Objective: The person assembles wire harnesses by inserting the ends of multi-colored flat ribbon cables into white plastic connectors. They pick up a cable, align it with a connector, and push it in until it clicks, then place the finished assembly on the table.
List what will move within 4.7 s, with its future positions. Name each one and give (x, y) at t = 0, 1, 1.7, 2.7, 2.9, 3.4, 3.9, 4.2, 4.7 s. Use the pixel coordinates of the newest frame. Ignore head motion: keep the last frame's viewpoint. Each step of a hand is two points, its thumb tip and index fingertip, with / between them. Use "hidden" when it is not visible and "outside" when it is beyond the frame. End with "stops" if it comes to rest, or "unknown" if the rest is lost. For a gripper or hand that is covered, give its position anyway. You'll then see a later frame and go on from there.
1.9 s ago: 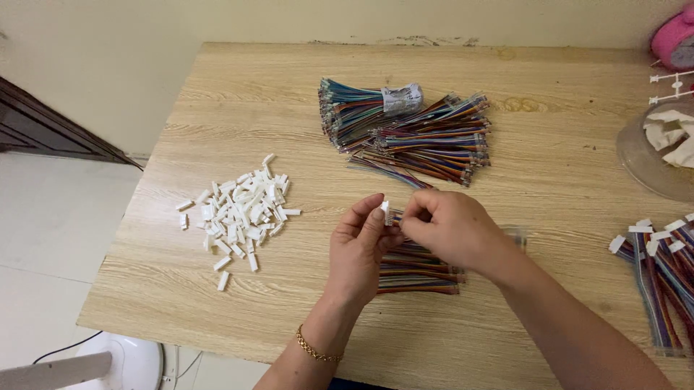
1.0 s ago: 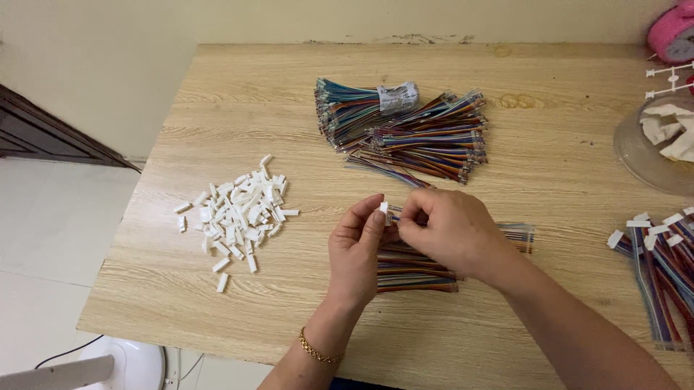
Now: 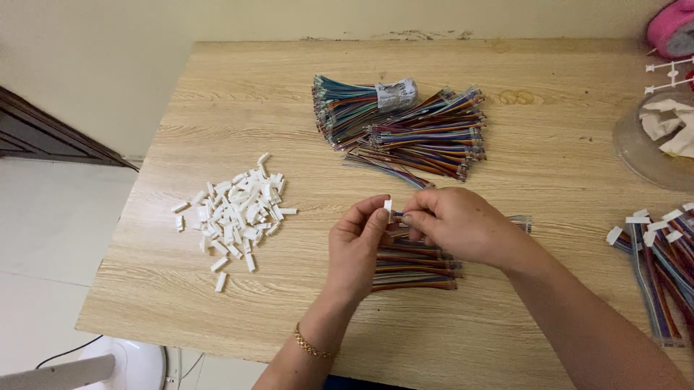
left hand: (382, 211)/(387, 200) (383, 213)/(389, 206) (382, 212)/(390, 209) (375, 210)/(379, 200) (385, 219)/(393, 204) (383, 217)/(390, 200) (390, 223)/(393, 200) (391, 223)/(395, 202) (389, 218)/(396, 213)
right hand: (406, 216)/(406, 221) (402, 223)/(406, 233) (403, 223)/(408, 236) (408, 220)/(411, 230) (409, 216)/(410, 225) (407, 215)/(408, 224) stops

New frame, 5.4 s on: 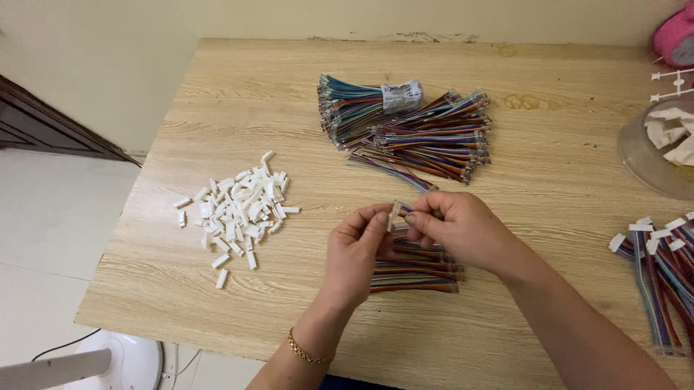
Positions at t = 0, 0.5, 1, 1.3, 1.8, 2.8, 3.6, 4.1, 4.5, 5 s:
right hand: (410, 217)/(408, 224) (410, 224)/(414, 237) (410, 228)/(418, 241) (410, 227)/(418, 238) (410, 229)/(421, 239) (411, 227)/(419, 240) (413, 227)/(421, 238) (412, 226)/(419, 239) (414, 226)/(415, 229) (409, 227)/(417, 233)

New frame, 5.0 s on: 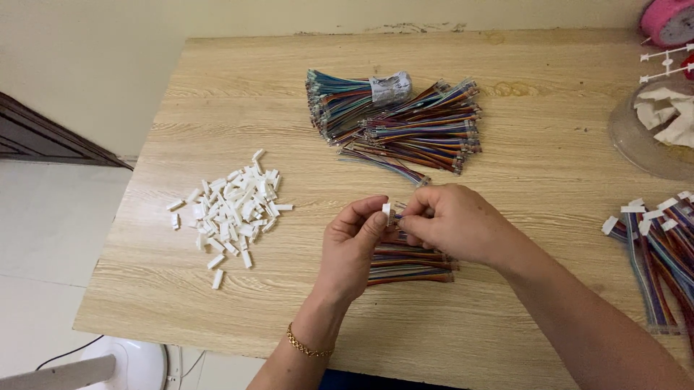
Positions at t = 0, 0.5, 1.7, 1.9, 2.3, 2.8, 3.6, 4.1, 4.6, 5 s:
white plastic connector: (387, 212) (389, 210) (385, 210) (383, 210) (345, 204) (338, 203) hidden hidden hidden hidden
pale blue-gray ribbon cable: (384, 164) (384, 164) (384, 164) (384, 164) (384, 164) (384, 175) (366, 196) (392, 202) stops
left hand: (382, 216)/(385, 202) (385, 215)/(389, 201) (380, 214)/(388, 212) (379, 217)/(386, 213) (343, 207)/(350, 205) (334, 204)/(336, 193) (408, 215)/(406, 210) (362, 199)/(367, 205) (385, 206)/(391, 207) (376, 206)/(388, 207)
right hand: (399, 223)/(408, 228) (403, 225)/(408, 224) (393, 220)/(403, 231) (392, 221)/(399, 230) (413, 196)/(408, 186) (432, 192)/(430, 202) (418, 207)/(417, 215) (438, 208)/(439, 217) (402, 211)/(399, 203) (405, 212)/(405, 216)

